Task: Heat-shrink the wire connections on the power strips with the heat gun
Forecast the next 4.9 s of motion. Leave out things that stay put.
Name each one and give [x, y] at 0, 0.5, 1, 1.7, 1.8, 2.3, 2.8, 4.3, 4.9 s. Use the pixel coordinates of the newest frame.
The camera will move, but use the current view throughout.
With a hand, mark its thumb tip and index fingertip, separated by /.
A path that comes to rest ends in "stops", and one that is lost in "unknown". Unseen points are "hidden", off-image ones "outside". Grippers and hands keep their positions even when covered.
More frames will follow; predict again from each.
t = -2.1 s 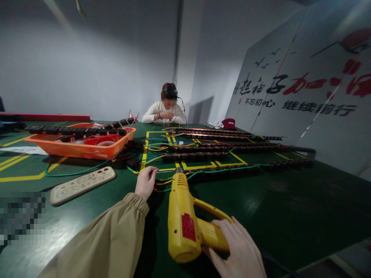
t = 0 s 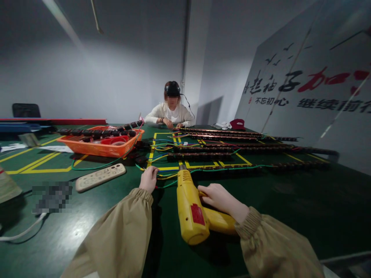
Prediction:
yellow heat gun: [194, 207] [195, 204] [192, 204] [188, 203] [193, 203] [189, 205] [166, 207] [169, 209] [181, 204]

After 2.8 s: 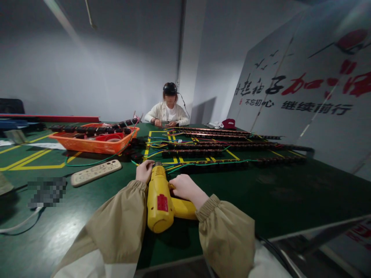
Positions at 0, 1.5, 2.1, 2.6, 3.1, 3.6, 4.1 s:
yellow heat gun: [162, 198] [164, 200] [175, 195] [209, 207] [214, 192] [209, 187] [203, 202]
short black socket module with wires: [136, 156] [136, 156] [136, 156] [136, 156] [132, 155] [133, 157] [129, 169]
left hand: [152, 164]/[155, 163] [152, 165]/[153, 165] [150, 166]/[153, 165] [132, 161]/[136, 161] [126, 157]/[128, 155] [139, 158]/[135, 152] [142, 167]/[133, 168]
right hand: [170, 193]/[171, 186] [173, 193]/[174, 187] [183, 190]/[185, 186] [212, 195]/[208, 198] [216, 186]/[210, 188] [213, 181]/[208, 180] [207, 190]/[203, 192]

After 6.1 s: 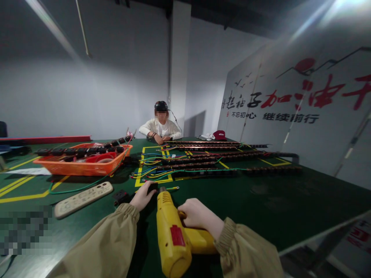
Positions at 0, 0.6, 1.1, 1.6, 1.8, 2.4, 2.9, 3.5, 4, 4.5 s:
yellow heat gun: [174, 232] [167, 229] [171, 227] [170, 227] [170, 226] [173, 225] [173, 231] [197, 219] [196, 219] [179, 231]
left hand: [155, 189]/[156, 184] [148, 185]/[149, 183] [149, 187]/[149, 182] [151, 190]/[151, 184] [151, 191]/[150, 182] [153, 191]/[154, 183] stops
right hand: [179, 222]/[183, 217] [177, 220]/[180, 216] [181, 219]/[184, 214] [180, 219]/[183, 214] [180, 220]/[183, 214] [176, 248]/[178, 223] outside/[177, 222] [194, 242]/[202, 213] [192, 241]/[205, 216] [177, 270]/[190, 231]

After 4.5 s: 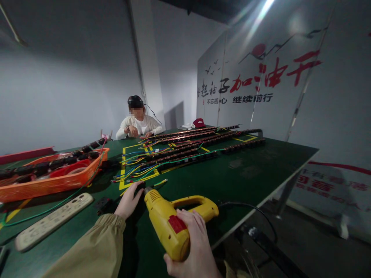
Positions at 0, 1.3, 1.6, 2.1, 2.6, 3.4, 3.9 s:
yellow heat gun: [171, 219] [181, 211] [173, 218] [182, 210] [190, 204] [177, 219] [188, 201]
right hand: [174, 253]/[180, 215] [185, 237]/[191, 207] [177, 248]/[183, 214] [187, 234]/[192, 205] [192, 222]/[199, 199] [177, 249]/[187, 215] [190, 219]/[197, 196]

